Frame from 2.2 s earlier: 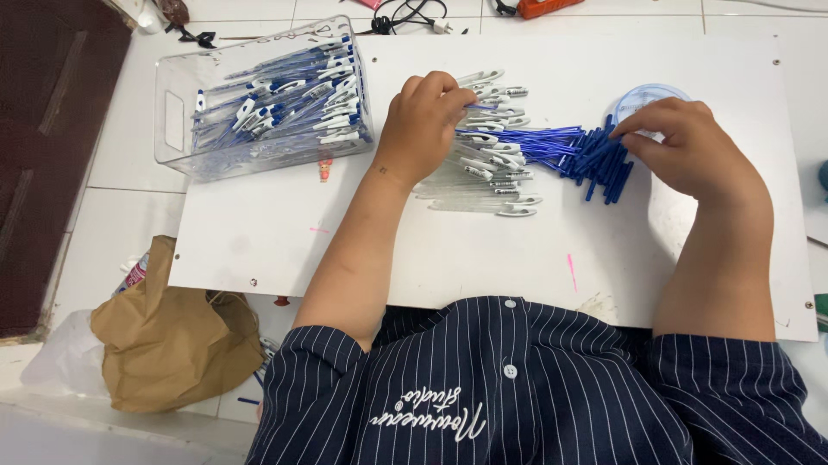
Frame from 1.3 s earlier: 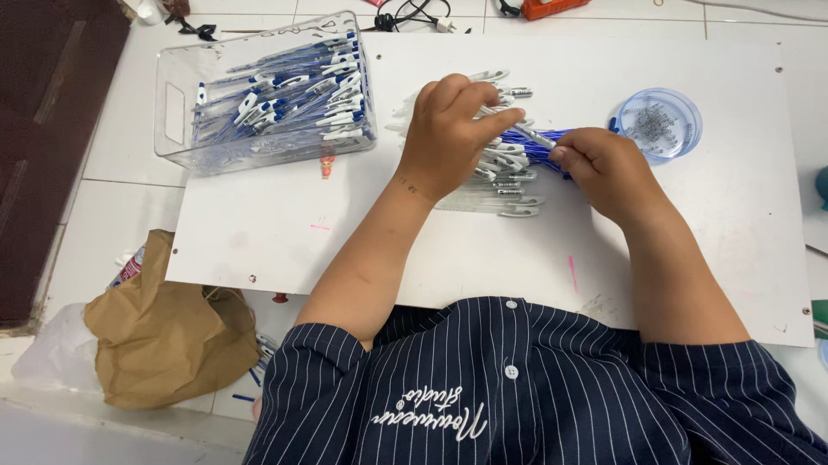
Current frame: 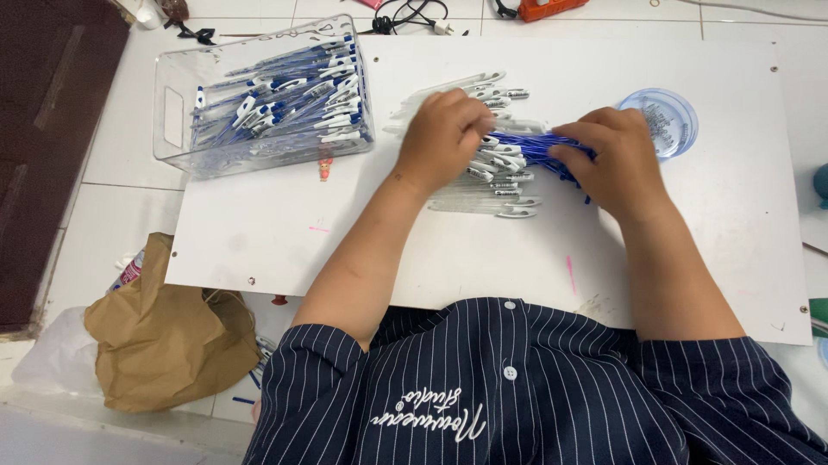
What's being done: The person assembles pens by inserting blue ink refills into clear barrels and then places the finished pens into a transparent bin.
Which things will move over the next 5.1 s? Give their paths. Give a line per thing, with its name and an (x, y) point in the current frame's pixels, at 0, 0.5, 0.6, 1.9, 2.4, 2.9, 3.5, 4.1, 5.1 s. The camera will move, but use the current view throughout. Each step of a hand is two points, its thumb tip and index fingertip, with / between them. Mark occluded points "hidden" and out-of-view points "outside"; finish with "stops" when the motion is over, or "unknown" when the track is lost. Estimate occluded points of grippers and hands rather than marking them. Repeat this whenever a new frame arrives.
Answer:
clear pen with white clip: (498, 125) (504, 138) (480, 133) hidden hidden hidden hidden hidden hidden
clear pen with white clip: hidden hidden hidden hidden hidden (416, 67) (517, 137) (494, 126) (515, 140)
left hand: (482, 122)/(487, 128) (504, 150)/(501, 126) (495, 148)/(483, 128) (340, 62)/(320, 51) (340, 95)/(331, 106) (405, 69)/(414, 67) (512, 142)/(524, 128) (496, 134)/(503, 121) (501, 137)/(521, 133)
right hand: (560, 143)/(554, 126) (589, 119)/(590, 125) (629, 109)/(624, 109) (689, 97)/(685, 102) (654, 112)/(655, 116) (621, 104)/(622, 94) (563, 135)/(557, 133) (630, 113)/(623, 142) (542, 155)/(535, 136)

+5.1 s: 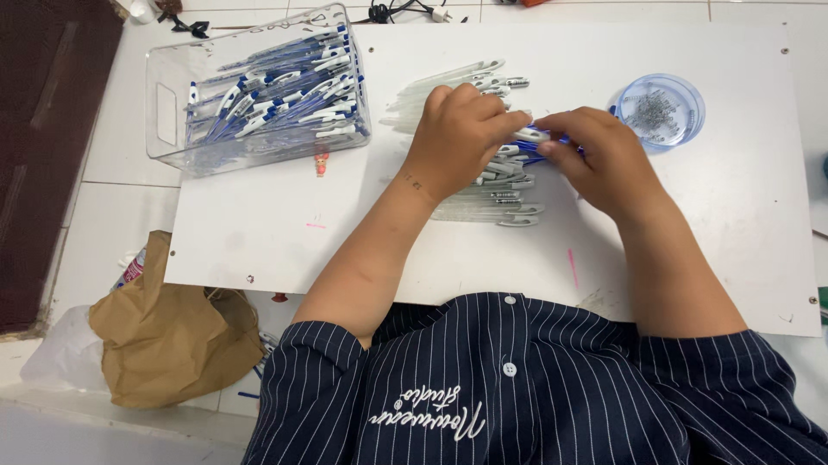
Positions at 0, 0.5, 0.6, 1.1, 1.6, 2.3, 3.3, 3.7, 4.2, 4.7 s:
clear pen with white clip: (517, 130) (529, 134) (521, 129) (486, 89) (491, 106) (591, 76) (563, 103) stops
clear pen with white clip: hidden hidden hidden hidden hidden hidden hidden hidden (533, 77) (537, 118)
left hand: (503, 127)/(523, 123) (519, 107)/(536, 121) (510, 103)/(530, 116) (477, 101)/(486, 85) (476, 112)/(487, 107) (560, 79)/(581, 81) (325, 39)/(337, 41) (310, 100)/(305, 92) (485, 87)/(507, 76) (513, 114)/(522, 115)
right hand: (545, 146)/(538, 126) (555, 116)/(549, 144) (550, 126)/(550, 154) (580, 121)/(573, 125) (563, 125)/(556, 128) (683, 87)/(674, 86) (692, 98)/(699, 91) (671, 103)/(675, 92) (590, 111)/(589, 87) (587, 109)/(577, 124)

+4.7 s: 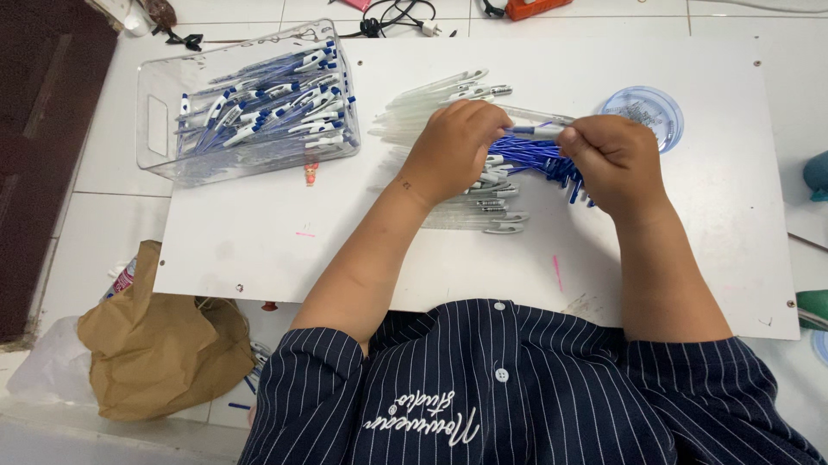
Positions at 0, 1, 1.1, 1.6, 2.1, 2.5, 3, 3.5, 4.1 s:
clear pen with white clip: (523, 130) (497, 110) (501, 113) (505, 124) (506, 126) (531, 129) (520, 116) (501, 93) (510, 112)
dark blue pen plunger: hidden (629, 125) (626, 127) (626, 125) (606, 119) hidden hidden hidden hidden
thin blue ink refill: hidden hidden hidden hidden hidden hidden hidden (563, 118) (534, 130)
left hand: (499, 128)/(508, 128) (475, 118)/(484, 114) (479, 121)/(491, 115) (484, 131)/(497, 124) (491, 134)/(502, 125) (495, 127)/(520, 131) (486, 115)/(511, 111) (488, 106)/(495, 88) (490, 116)/(503, 107)
right hand: (571, 122)/(562, 137) (667, 129)/(645, 113) (667, 125)/(650, 98) (619, 128)/(620, 113) (606, 126)/(604, 121) (588, 108)/(558, 131) (583, 122)/(570, 135) (609, 114)/(595, 131) (561, 115)/(552, 126)

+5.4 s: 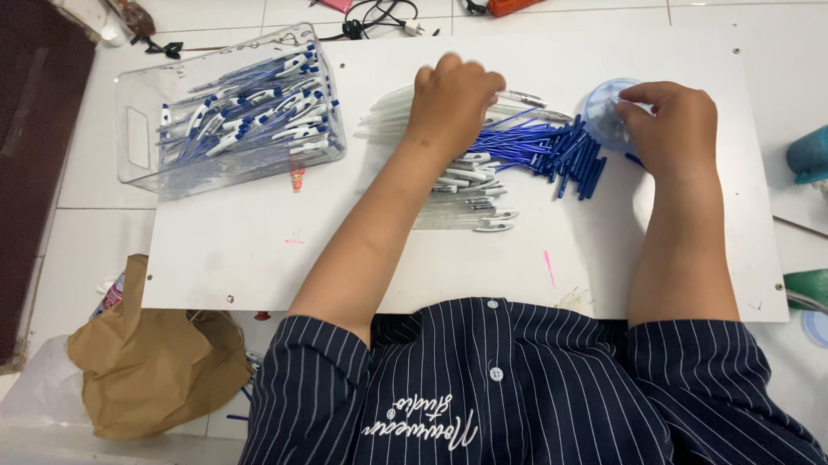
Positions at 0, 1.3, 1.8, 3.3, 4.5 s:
left hand: (475, 93)/(494, 98) (357, 50)/(375, 41) (285, 111)/(287, 114) (254, 51)/(272, 73) (466, 143)/(481, 139)
right hand: (625, 107)/(623, 96) (635, 129)/(642, 164) (647, 125)/(649, 139) (646, 91)/(645, 87) (526, 139)/(523, 169)

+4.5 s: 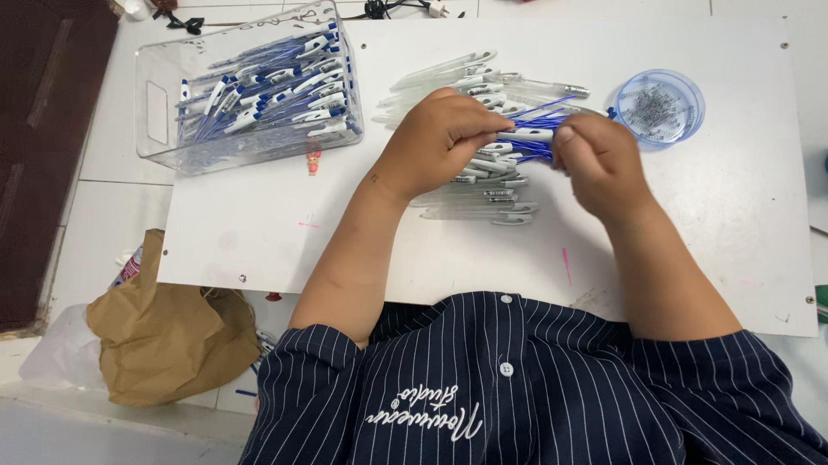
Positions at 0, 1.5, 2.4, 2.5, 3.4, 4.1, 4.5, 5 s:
clear pen with white clip: (515, 133) (521, 130) (522, 133) (518, 127) (514, 129) (504, 115) (509, 119) (519, 102)
thin blue ink refill: hidden hidden hidden hidden (548, 141) (583, 97) hidden hidden
left hand: (498, 131)/(514, 127) (494, 134)/(521, 127) (499, 122)/(524, 131) (495, 117)/(517, 119) (506, 130)/(504, 134) (493, 120)/(491, 122) (502, 126)/(498, 127) (505, 113)/(516, 96)
right hand: (561, 129)/(555, 161) (635, 81)/(587, 133) (552, 128)/(553, 162) (556, 135)/(549, 152) (570, 149)/(568, 148) (620, 99)/(614, 99) (539, 134)/(544, 106) (674, 82)/(669, 84)

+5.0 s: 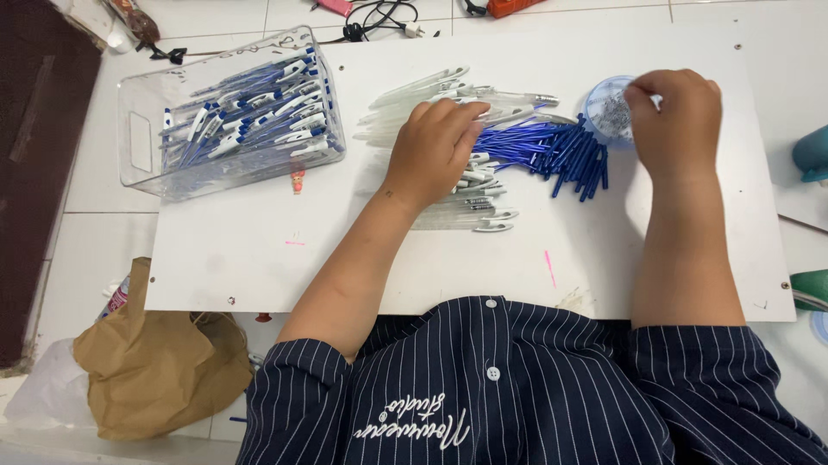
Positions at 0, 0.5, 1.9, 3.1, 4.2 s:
clear pen with white clip: (489, 114) (523, 91) hidden hidden hidden
clear pen with white clip: hidden hidden (289, 34) (487, 117) (507, 120)
left hand: (476, 125)/(486, 109) (494, 82)/(516, 90) (263, 57)/(269, 54) (464, 127)/(479, 120) (469, 109)/(494, 112)
right hand: (632, 89)/(629, 91) (628, 99)/(626, 98) (616, 97)/(613, 87) (623, 90)/(615, 103) (556, 113)/(542, 143)

